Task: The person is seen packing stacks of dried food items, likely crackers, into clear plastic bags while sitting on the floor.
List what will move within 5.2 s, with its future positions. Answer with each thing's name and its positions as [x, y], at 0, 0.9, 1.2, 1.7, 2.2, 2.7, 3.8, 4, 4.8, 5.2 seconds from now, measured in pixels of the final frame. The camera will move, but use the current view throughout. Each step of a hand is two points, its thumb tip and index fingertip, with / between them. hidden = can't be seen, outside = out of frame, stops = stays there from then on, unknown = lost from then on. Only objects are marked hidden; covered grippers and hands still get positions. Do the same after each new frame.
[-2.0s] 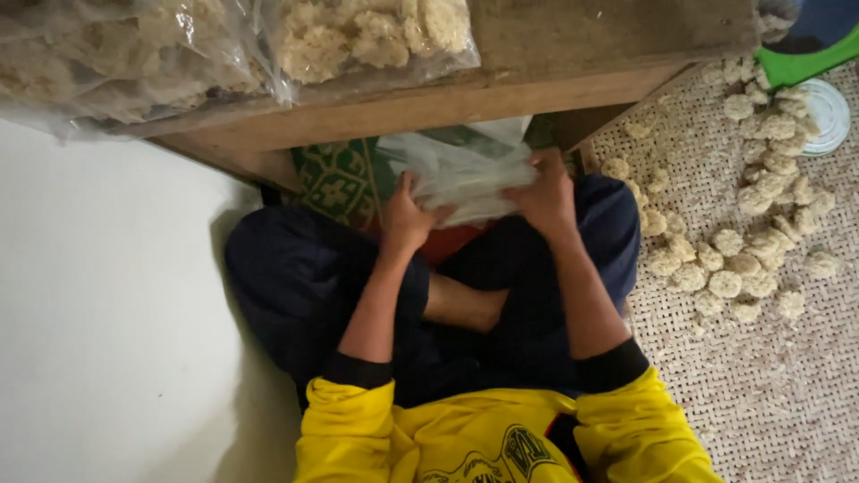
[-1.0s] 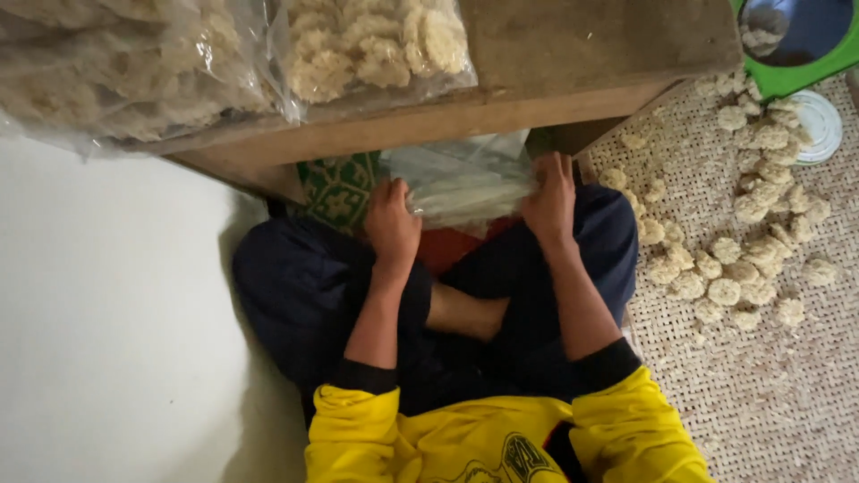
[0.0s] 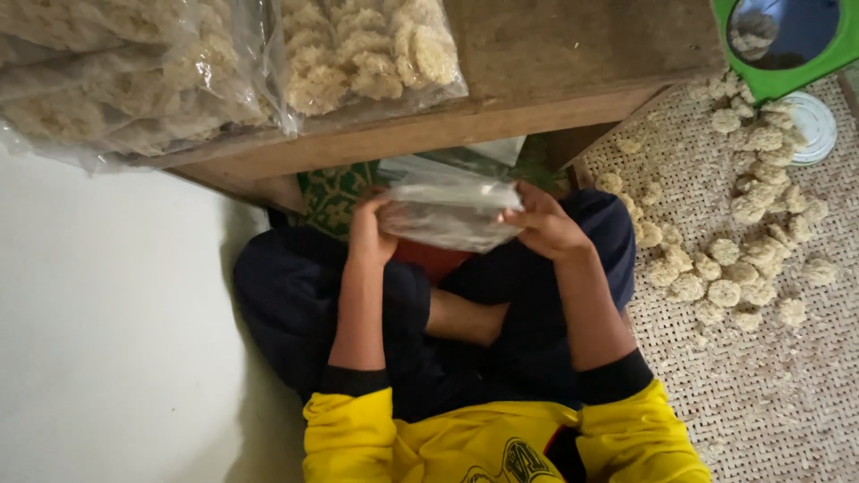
clear plastic bag: [450, 211] [460, 209] [461, 207] [454, 216] [460, 204] [467, 202] [465, 202] [465, 206] [463, 204] [459, 203]
left hand: [387, 198]/[383, 189] [415, 221]/[404, 214] [422, 221]/[416, 203] [396, 205]/[388, 198] [417, 217]/[406, 200] [408, 215]/[408, 208] [442, 221]/[410, 187] [436, 212]/[426, 196] [433, 216]/[419, 191] [419, 215]/[404, 191]
right hand: [503, 211]/[502, 190] [516, 212]/[517, 190] [507, 212]/[512, 196] [524, 224]/[506, 187] [514, 209]/[518, 189] [531, 208]/[533, 188] [509, 203]/[525, 180] [507, 203]/[520, 174] [504, 207]/[513, 176] [510, 212]/[514, 198]

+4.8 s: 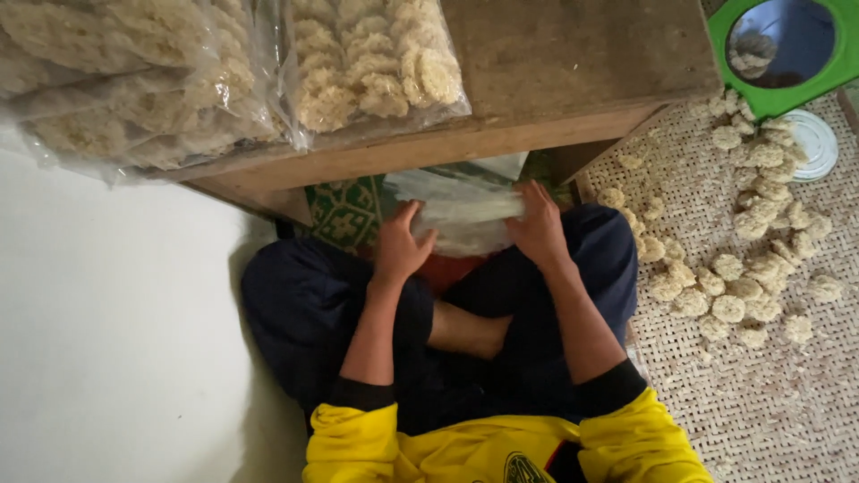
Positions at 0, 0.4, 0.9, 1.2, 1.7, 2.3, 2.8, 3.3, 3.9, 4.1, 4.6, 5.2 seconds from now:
clear plastic bag: [464, 215] [460, 213] [497, 227] [617, 96] [559, 63] [569, 62] [553, 82] [553, 64] [577, 36] [593, 46] [576, 68] [579, 65]
left hand: [435, 227]/[421, 202] [421, 226]/[406, 202] [432, 262]/[422, 260] [419, 173]/[427, 158] [511, 16]/outside [515, 27]/outside outside outside outside outside outside outside
right hand: [505, 217]/[514, 186] [511, 222]/[515, 209] [561, 215]/[569, 228] [692, 4]/[746, 8] outside outside outside outside outside outside [606, 3]/outside outside

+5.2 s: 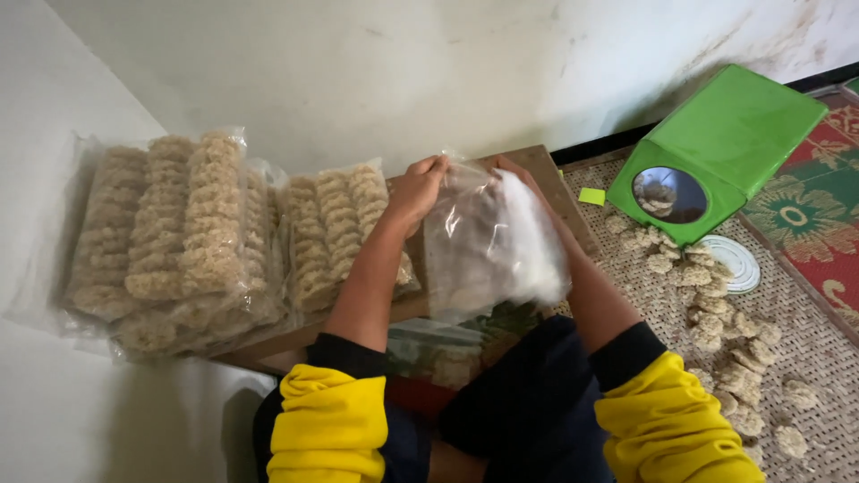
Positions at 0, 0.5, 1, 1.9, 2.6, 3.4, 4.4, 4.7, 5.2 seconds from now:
clear plastic bag: [491, 239] [468, 208] [476, 179] [486, 155] [481, 179] [475, 225] [482, 225] [477, 203] [496, 142]
left hand: [449, 157]/[447, 164] [414, 128]/[433, 138] [421, 111]/[399, 113] [434, 146]/[435, 103] [424, 114]/[433, 123] [431, 144]/[435, 155] [418, 142]/[421, 165] [400, 128]/[412, 150] [433, 147]/[426, 145]
right hand: [476, 188]/[483, 182] [494, 187]/[504, 150] [510, 154]/[524, 137] [489, 146]/[533, 105] [550, 114]/[545, 113] [501, 157]/[497, 135] [520, 155]/[525, 137] [533, 152]/[539, 134] [522, 181]/[529, 175]

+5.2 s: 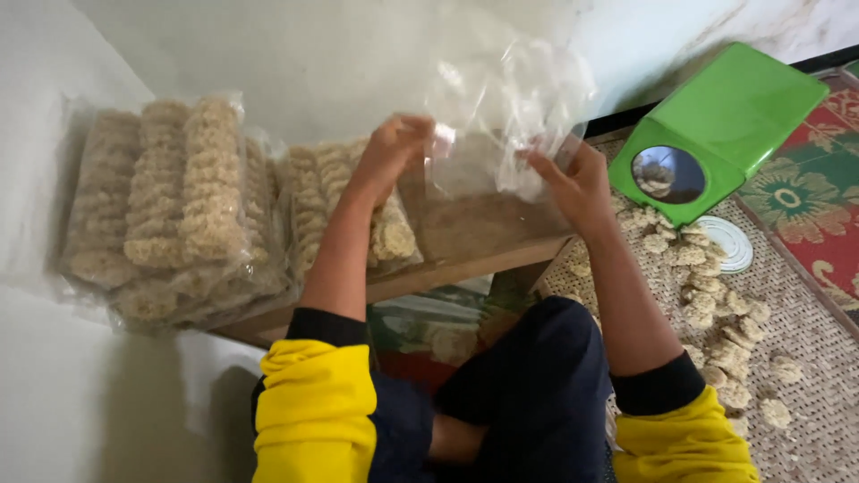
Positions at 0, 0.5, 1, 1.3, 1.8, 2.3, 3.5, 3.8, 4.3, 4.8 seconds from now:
clear plastic bag: [505, 121] [508, 139] [494, 173] [504, 173] [500, 175] [494, 180] [494, 158] [495, 158] [490, 158] [488, 142]
left hand: [440, 125]/[433, 123] [445, 131]/[443, 130] [451, 145]/[449, 122] [452, 146]/[452, 129] [441, 119]/[443, 124] [429, 119]/[449, 116] [487, 92]/[494, 97] [495, 131]/[482, 97] [424, 103]/[450, 108] [456, 144]/[443, 98]
right hand: [530, 161]/[537, 156] [523, 203]/[545, 151] [566, 156]/[544, 151] [571, 148]/[556, 140] [575, 143]/[575, 128] [563, 148]/[573, 129] [531, 124]/[546, 96] [532, 131]/[537, 96] [530, 133]/[541, 103] [502, 174]/[534, 100]

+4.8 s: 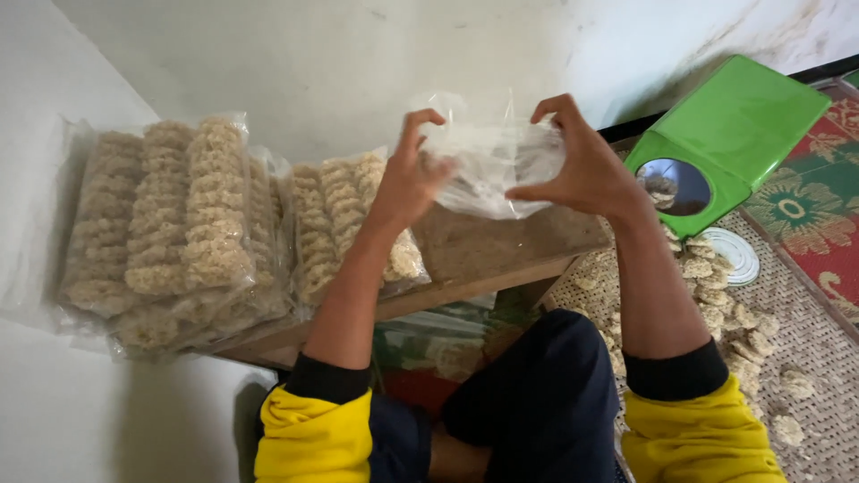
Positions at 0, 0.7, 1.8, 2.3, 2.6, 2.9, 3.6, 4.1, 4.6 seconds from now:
clear plastic bag: [489, 164] [477, 159] [489, 172] [483, 192] [486, 194] [486, 195] [497, 190] [492, 196] [484, 212]
left hand: [456, 165]/[442, 119] [444, 192]/[435, 152] [470, 222]/[448, 201] [426, 212]/[421, 176] [417, 193]/[415, 159] [405, 187]/[408, 160] [431, 199]/[427, 171] [429, 170]/[431, 145] [433, 180]/[432, 161]
right hand: [503, 196]/[534, 122] [525, 179]/[546, 150] [491, 208]/[502, 206] [502, 194]/[511, 192] [499, 201]/[506, 200] [497, 207]/[505, 205] [495, 199]/[501, 200] [489, 205]/[493, 206] [492, 212]/[493, 212]

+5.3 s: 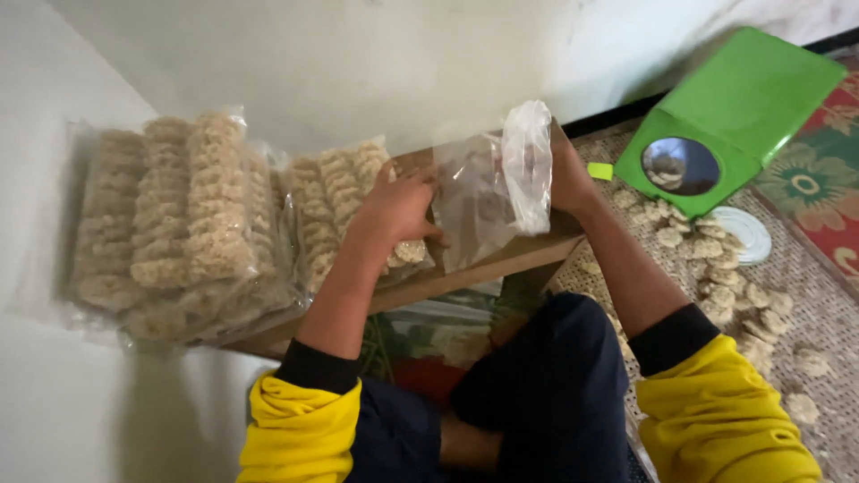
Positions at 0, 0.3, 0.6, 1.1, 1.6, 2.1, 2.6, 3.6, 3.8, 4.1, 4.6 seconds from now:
clear plastic bag: [491, 185] [490, 182] [493, 181] [511, 164] [503, 156] [496, 160] [492, 165] [505, 174] [502, 171] [500, 171] [507, 169]
left hand: [447, 243]/[438, 191] [436, 229]/[433, 178] [420, 212]/[425, 168] [445, 217]/[439, 210] [421, 193]/[428, 180] [424, 213]/[435, 205] [437, 229]/[443, 222] [447, 257]/[446, 175] [444, 248]/[448, 181] [441, 245]/[448, 187] [449, 235]/[457, 189]
right hand: [508, 179]/[508, 182] [513, 187]/[512, 190] [515, 190]/[513, 194] [502, 230]/[509, 214] [498, 212]/[513, 197] [500, 223]/[514, 222] [519, 221]/[502, 203] [527, 185]/[517, 172] [530, 180]/[526, 169] [577, 165]/[571, 155] [703, 269]/[703, 261]

